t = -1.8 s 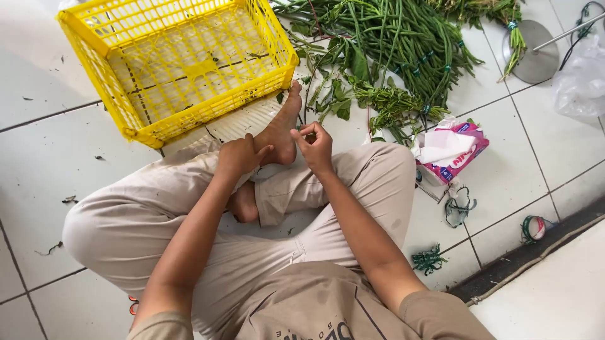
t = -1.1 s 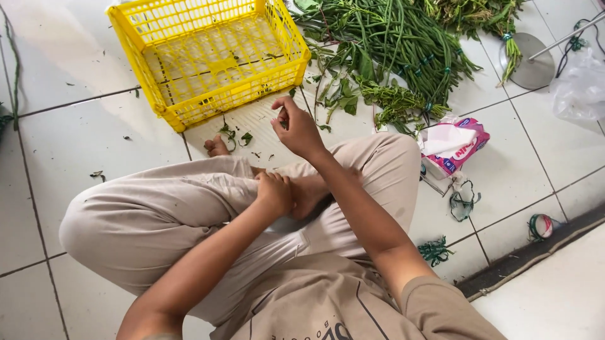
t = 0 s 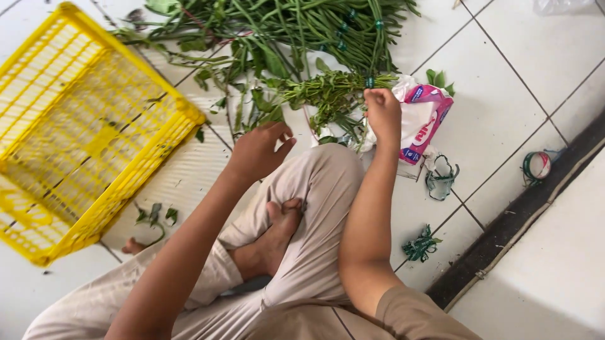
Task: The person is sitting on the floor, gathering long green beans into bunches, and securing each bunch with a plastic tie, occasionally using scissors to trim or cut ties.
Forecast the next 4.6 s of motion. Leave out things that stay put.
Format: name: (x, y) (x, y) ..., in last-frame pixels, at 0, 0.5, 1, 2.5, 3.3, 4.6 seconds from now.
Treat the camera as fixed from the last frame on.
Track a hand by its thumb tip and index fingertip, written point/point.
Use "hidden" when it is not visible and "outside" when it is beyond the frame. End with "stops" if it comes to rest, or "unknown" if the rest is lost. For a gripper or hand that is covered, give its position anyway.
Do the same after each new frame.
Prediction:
bunch of leafy greens: (326, 91) (317, 83) (283, 79) (248, 53) stops
scissors with dark handles: hidden hidden hidden (401, 146) (352, 170) (221, 101)
green printed tape tie: (370, 83) (363, 75) (347, 88) (270, 91) stops
left hand: (292, 143)/(288, 137) (347, 79)/(351, 48) (326, 55)/(332, 43) (394, 144)/(415, 123) (332, 137)/(360, 154) (187, 156)/(189, 131)
right hand: (367, 93)/(368, 93) (385, 71)/(381, 71) (343, 74)/(345, 44) (403, 148)/(410, 138) (353, 187)/(358, 198) (213, 101)/(215, 79)

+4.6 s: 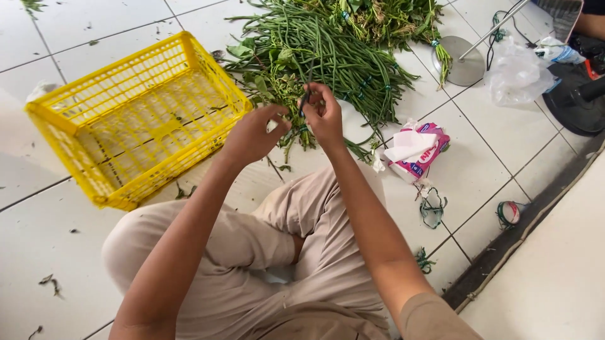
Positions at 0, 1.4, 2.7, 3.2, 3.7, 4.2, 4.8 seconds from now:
bunch of leafy greens: (284, 87) (284, 87) (211, 99) (211, 95) (211, 93) (217, 95) (216, 93)
scissors with dark handles: (305, 102) (300, 103) (236, 136) (239, 135) (241, 145) stops
green printed tape tie: (302, 127) (302, 127) (230, 133) (233, 133) (234, 132) (239, 132) (235, 135)
left hand: (284, 126)/(286, 112) (273, 111)/(278, 118) (166, 80)/(211, 92) (173, 83)/(213, 91) (180, 86)/(217, 92) (200, 96)/(223, 92) (184, 87)/(223, 99)
right hand: (302, 100)/(306, 87) (288, 99)/(302, 97) (237, 144)/(235, 148) (240, 144)/(239, 148) (233, 155)/(239, 145) (236, 149)/(240, 145) (234, 154)/(243, 141)

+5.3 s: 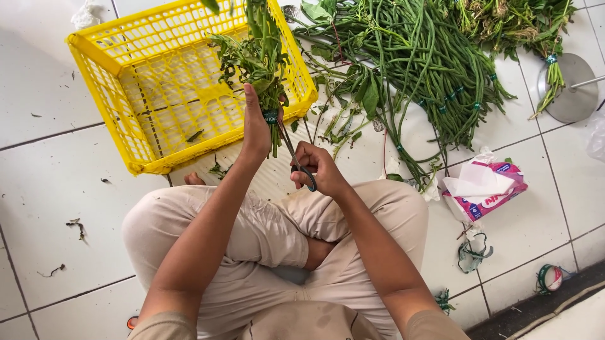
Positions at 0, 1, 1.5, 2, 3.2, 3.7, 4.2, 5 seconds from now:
bunch of leafy greens: (261, 66) (262, 61) (259, 62) (264, 62) (267, 63) (258, 63) (263, 69) (279, 71)
scissors with dark handles: (297, 163) (299, 162) (299, 161) (299, 166) (299, 156) (307, 147) (307, 149) (293, 159)
green printed tape tie: (270, 117) (276, 117) (276, 117) (280, 114) (275, 117) (278, 115) (290, 114) (296, 120)
left hand: (238, 89)/(281, 94) (246, 93)/(284, 96) (246, 96)/(281, 93) (253, 95)/(289, 100) (248, 92)/(286, 102) (275, 102)/(280, 97) (293, 97)/(289, 96) (299, 111)/(293, 103)
right hand: (289, 177)/(296, 166) (291, 175)/(298, 165) (295, 172)/(299, 165) (285, 171)/(294, 161) (287, 164)/(299, 150) (298, 162)/(308, 148) (304, 162)/(314, 158) (296, 162)/(298, 159)

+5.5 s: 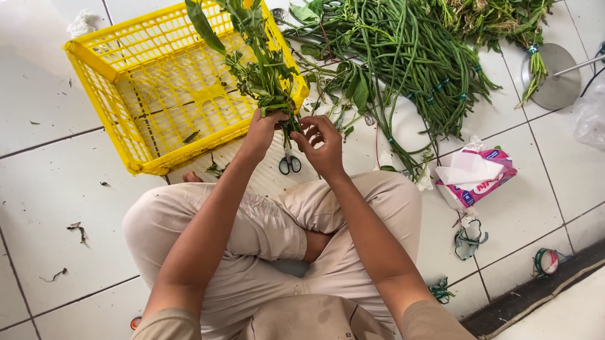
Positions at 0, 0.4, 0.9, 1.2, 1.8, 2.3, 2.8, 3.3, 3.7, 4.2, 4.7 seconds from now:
bunch of leafy greens: (265, 76) (264, 81) (276, 81) (275, 79) (268, 83) (274, 84) (283, 82) (265, 73) (254, 83) (279, 83) (373, 140)
green printed tape tie: (291, 124) (293, 128) (300, 126) (305, 124) (309, 125) (303, 126) (312, 129) (329, 121) (328, 124) (325, 122) (375, 190)
left hand: (291, 113)/(282, 102) (301, 115)/(292, 102) (302, 120)/(293, 105) (298, 121)/(290, 105) (309, 132)/(298, 125) (298, 130)/(296, 119) (305, 133)/(302, 126) (293, 124)/(290, 120) (289, 105)/(294, 119) (309, 118)/(306, 123) (386, 187)/(372, 190)
right hand: (292, 132)/(301, 122) (297, 130)/(300, 126) (310, 128)/(308, 132) (312, 126)/(309, 129) (318, 119)/(315, 134) (310, 129)/(310, 130) (320, 122)/(321, 126) (346, 114)/(345, 119) (336, 111)/(334, 111) (343, 123)/(342, 126) (404, 198)/(411, 189)

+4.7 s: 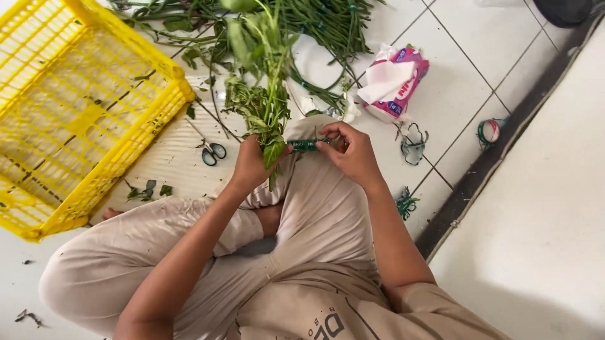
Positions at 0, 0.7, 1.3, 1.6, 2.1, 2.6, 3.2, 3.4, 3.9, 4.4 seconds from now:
bunch of leafy greens: (265, 99) (209, 87) (215, 87) (259, 59) (304, 109) (291, 111) stops
scissors with dark handles: (206, 145) (206, 145) (206, 145) (206, 145) (206, 145) (206, 145) (206, 145) (206, 145) (206, 145) (210, 160)
green printed tape tie: (305, 144) (324, 146) (314, 148) stops
small bunch of long green beans: (302, 83) (302, 83) (302, 83) (302, 83) (302, 83) (299, 60) (287, 65) (287, 55) (233, 22) (183, 103)
left hand: (288, 143)/(279, 151) (219, 127)/(233, 149) (218, 132)/(211, 138) (240, 132)/(232, 110) (269, 108)/(264, 99) (304, 80)/(303, 75) (285, 92)/(286, 82) (284, 110)/(278, 96) (213, 42)/(237, 51) (191, 133)/(195, 131)
right hand: (316, 145)/(320, 133) (254, 149)/(259, 138) (234, 130)/(227, 108) (288, 95)/(283, 74) (347, 134)/(336, 116) (311, 74)/(306, 65) (293, 78)/(300, 77) (295, 60)/(296, 73) (235, 18)/(243, 16) (207, 163)/(210, 155)

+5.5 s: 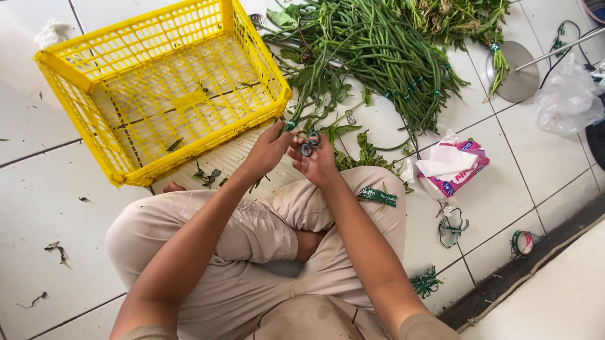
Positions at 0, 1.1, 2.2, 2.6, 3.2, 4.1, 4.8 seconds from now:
scissors with dark handles: (309, 141) (283, 122) (288, 149) (290, 155) (287, 160) (284, 160) (282, 160)
small bunch of long green beans: (294, 117) (218, 102) (268, 114) (269, 111) (265, 108) (265, 109) (271, 110)
left hand: (291, 131)/(292, 135) (241, 115)/(252, 117) (271, 132)/(282, 123) (267, 124)/(279, 110) (262, 120)/(278, 108) (263, 121)/(277, 111) (271, 123)/(285, 119)
right hand: (313, 137)/(304, 142) (273, 118)/(265, 118) (281, 160)/(282, 148) (286, 159)/(283, 151) (292, 164)/(288, 160) (283, 165)/(283, 161) (275, 166)/(283, 155)

